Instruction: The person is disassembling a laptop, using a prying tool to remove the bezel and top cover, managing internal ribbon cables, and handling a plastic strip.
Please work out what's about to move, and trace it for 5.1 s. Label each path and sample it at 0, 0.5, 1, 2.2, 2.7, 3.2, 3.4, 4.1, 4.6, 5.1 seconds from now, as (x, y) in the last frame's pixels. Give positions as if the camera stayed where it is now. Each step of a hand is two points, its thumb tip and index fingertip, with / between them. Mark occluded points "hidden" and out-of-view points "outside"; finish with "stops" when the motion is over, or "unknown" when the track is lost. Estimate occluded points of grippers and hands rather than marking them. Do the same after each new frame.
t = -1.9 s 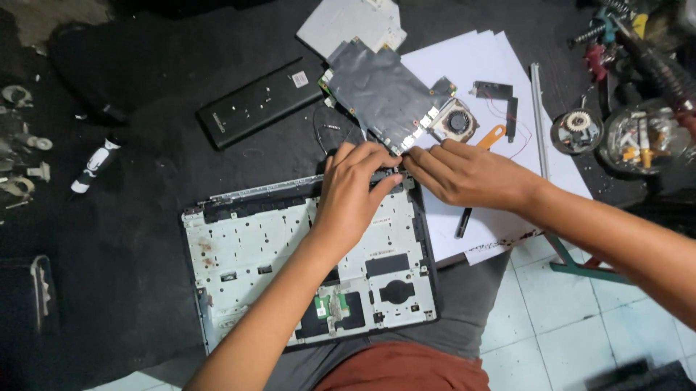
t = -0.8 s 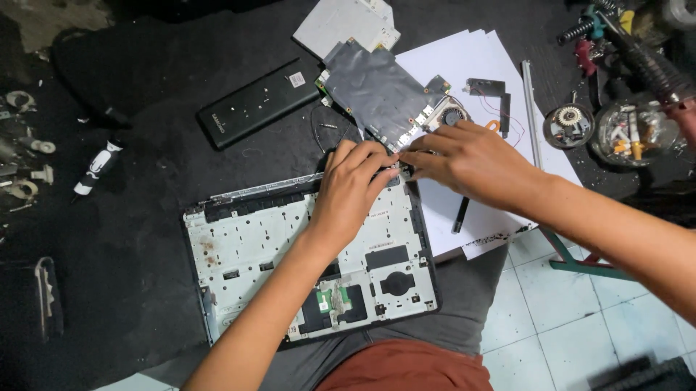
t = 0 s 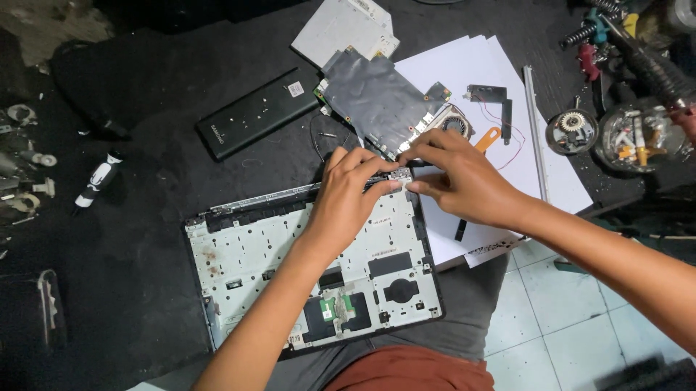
open laptop chassis: (313, 268) (314, 266) (316, 267) (329, 261) (328, 264) (319, 266) stops
left hand: (395, 185)/(396, 168) (380, 199)/(372, 160) (378, 198)/(371, 169) (201, 245)/(190, 224) (207, 247)/(196, 225) stops
right hand: (410, 186)/(401, 162) (405, 195)/(403, 164) (405, 191)/(403, 163) (411, 190)/(401, 158) (406, 187)/(398, 157) (402, 185)/(401, 163) (402, 182)/(399, 160) (400, 181)/(404, 154) (402, 197)/(395, 164) (438, 183)/(432, 154)

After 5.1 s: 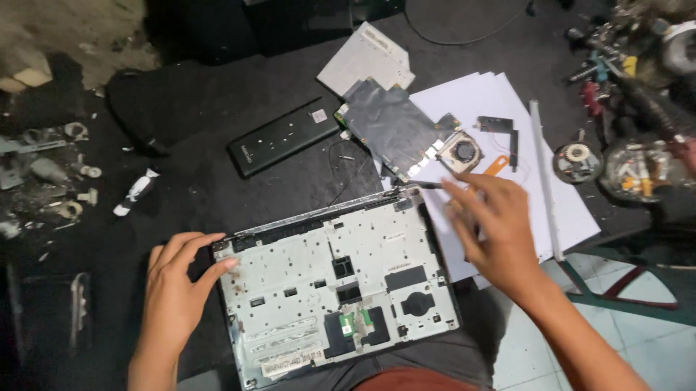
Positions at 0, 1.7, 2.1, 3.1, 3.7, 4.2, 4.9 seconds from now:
black precision screwdriver: (482, 232) (568, 269) (491, 297) (502, 390) (490, 380) (489, 362) (473, 170)
left hand: (231, 264)/(221, 237) (256, 202)/(256, 203) (391, 316)/(392, 304) (394, 320)/(391, 291) (397, 314)/(399, 294) (404, 302)/(408, 284) (410, 291)/(411, 243)
right hand: (450, 211)/(445, 185) (585, 292)/(531, 253) (501, 303)/(559, 265) (481, 379)/(466, 356) (460, 390)/(471, 350) (465, 358)/(451, 326) (454, 183)/(508, 160)

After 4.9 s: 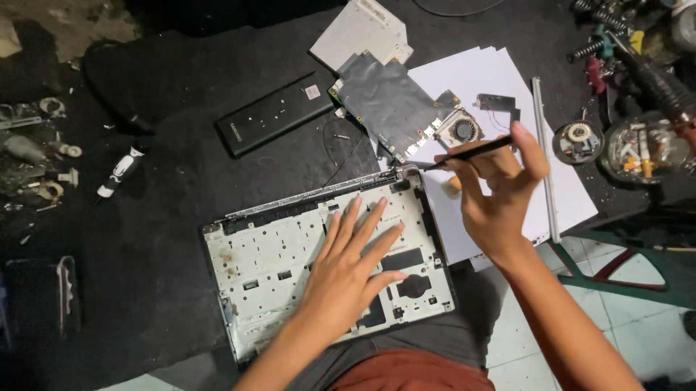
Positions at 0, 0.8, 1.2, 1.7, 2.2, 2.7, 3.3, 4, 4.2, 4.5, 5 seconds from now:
black precision screwdriver: (473, 152) (430, 159) (428, 166) (428, 166) (427, 164) (428, 167) (427, 167) (424, 168) stops
left hand: (406, 277)/(407, 229) (402, 270)/(399, 221) (403, 270)/(399, 222) (403, 269)/(399, 222) (403, 269)/(400, 222) (403, 269)/(400, 222) (402, 269)/(399, 224) (376, 227)/(380, 217) (302, 104)/(301, 95) (301, 94)/(291, 93) (300, 91)/(295, 92)
right hand: (453, 166)/(512, 140) (430, 175)/(446, 149) (424, 181)/(444, 154) (420, 177)/(450, 152) (424, 173)/(446, 149) (423, 176)/(454, 155) (426, 173)/(449, 163) (427, 174)/(446, 161) (426, 171)/(448, 153) (423, 172)/(445, 155) (423, 172)/(439, 158)

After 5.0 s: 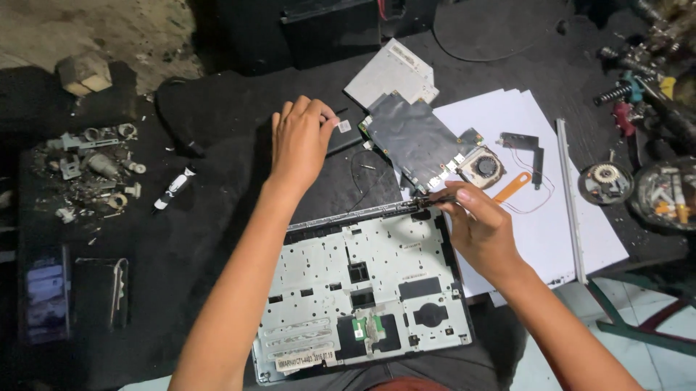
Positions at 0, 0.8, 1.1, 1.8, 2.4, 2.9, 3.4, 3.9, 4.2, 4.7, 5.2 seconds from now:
black precision screwdriver: (440, 199) (473, 355) (441, 363) (277, 294) (205, 242) (208, 255) (208, 253) (209, 250) (210, 249) (207, 251) (204, 253)
left hand: (334, 122)/(330, 123) (358, 335)/(332, 324) (347, 354)/(310, 349) (277, 329)/(258, 302) (292, 311)/(253, 272) (292, 312)/(256, 272) (296, 311)/(263, 271) stops
right hand: (444, 201)/(458, 190) (421, 357)/(409, 336) (392, 362)/(382, 346) (276, 299)/(259, 309) (221, 246)/(187, 227) (239, 251)/(185, 248) (223, 261)/(180, 242) (221, 258)/(177, 240) (238, 251)/(190, 237) (219, 255)/(183, 237) (229, 255)/(181, 245)

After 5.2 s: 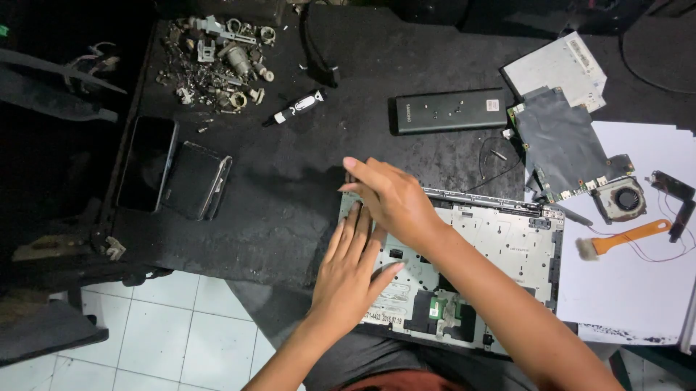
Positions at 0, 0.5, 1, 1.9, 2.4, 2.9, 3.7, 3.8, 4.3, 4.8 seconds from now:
black precision screwdriver: (350, 177) (356, 178) (462, 214) outside outside outside outside outside outside (640, 388)
left hand: (403, 266)/(386, 216) (403, 265)/(386, 217) (405, 266)/(387, 214) (472, 98)/(469, 100) (478, 95)/(465, 100) (593, 253)/(596, 270) (519, 301)/(545, 321) (521, 302)/(547, 321) (531, 301)/(552, 319) (525, 284)/(545, 295)
right hand: (359, 189)/(348, 159) (379, 194)/(353, 165) (369, 187)/(343, 170) (679, 290)/outside (681, 298)/outside outside (646, 384)/(618, 353) (647, 383)/(618, 355) (649, 379)/(622, 351) (590, 365)/(590, 327)

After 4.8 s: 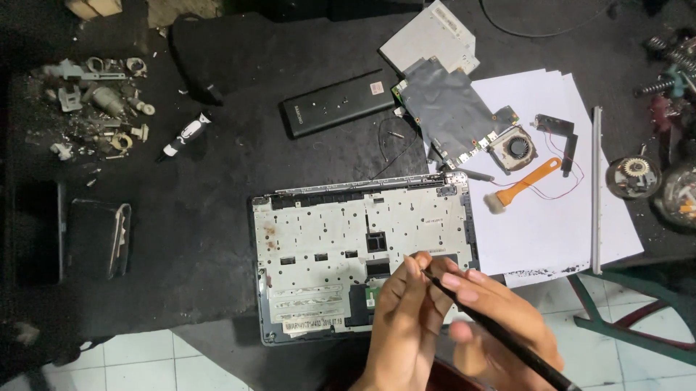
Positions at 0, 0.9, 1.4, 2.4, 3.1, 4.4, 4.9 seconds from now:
black precision screwdriver: (506, 339) (519, 169) (492, 164) (474, 168) (476, 168) (482, 160) (480, 164)
left hand: (410, 263)/(434, 268) (420, 268)/(428, 228) (418, 266)/(430, 226) (419, 266)/(429, 227) (420, 267)/(433, 227) stops
right hand: (462, 330)/(464, 291) (492, 177)/(572, 158) (478, 176)/(521, 151) (461, 182)/(505, 159) (463, 183)/(505, 159) (471, 177)/(506, 143) (465, 180)/(505, 144)

